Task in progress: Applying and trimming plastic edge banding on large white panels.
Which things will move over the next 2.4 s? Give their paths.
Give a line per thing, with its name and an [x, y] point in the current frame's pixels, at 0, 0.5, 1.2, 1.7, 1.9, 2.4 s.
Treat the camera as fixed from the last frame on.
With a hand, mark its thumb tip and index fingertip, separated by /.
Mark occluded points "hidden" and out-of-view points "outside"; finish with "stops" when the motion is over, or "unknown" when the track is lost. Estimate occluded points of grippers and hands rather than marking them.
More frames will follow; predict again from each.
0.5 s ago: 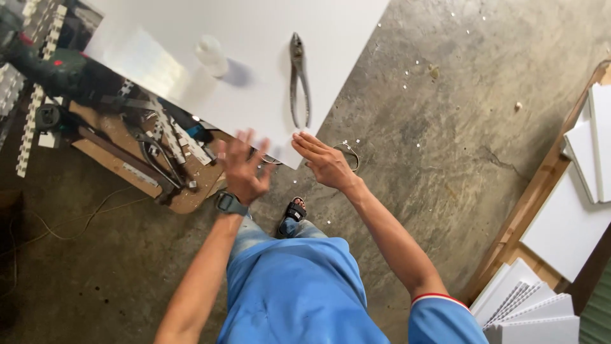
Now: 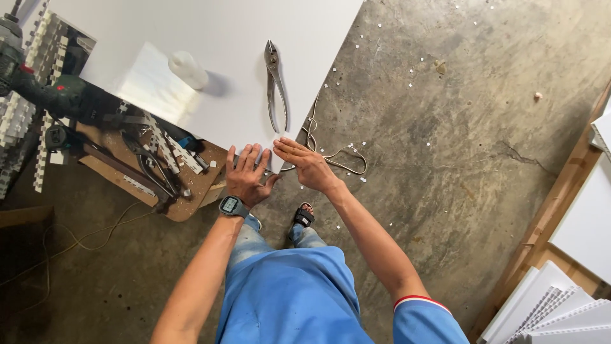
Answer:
blue and black utility knife: [183, 140] [183, 140] [183, 140] [183, 140] [183, 140] [162, 122]
left hand: [278, 175]/[267, 151] [277, 172]/[266, 146] [127, 117]/[85, 89] [85, 99]/[85, 78] [87, 144]/[86, 130] [45, 180]/[47, 167]
right hand: [299, 161]/[273, 149] [299, 158]/[275, 147] [296, 164]/[267, 146] [234, 165]/[232, 146] [155, 154]/[160, 147] [146, 134]/[156, 131]

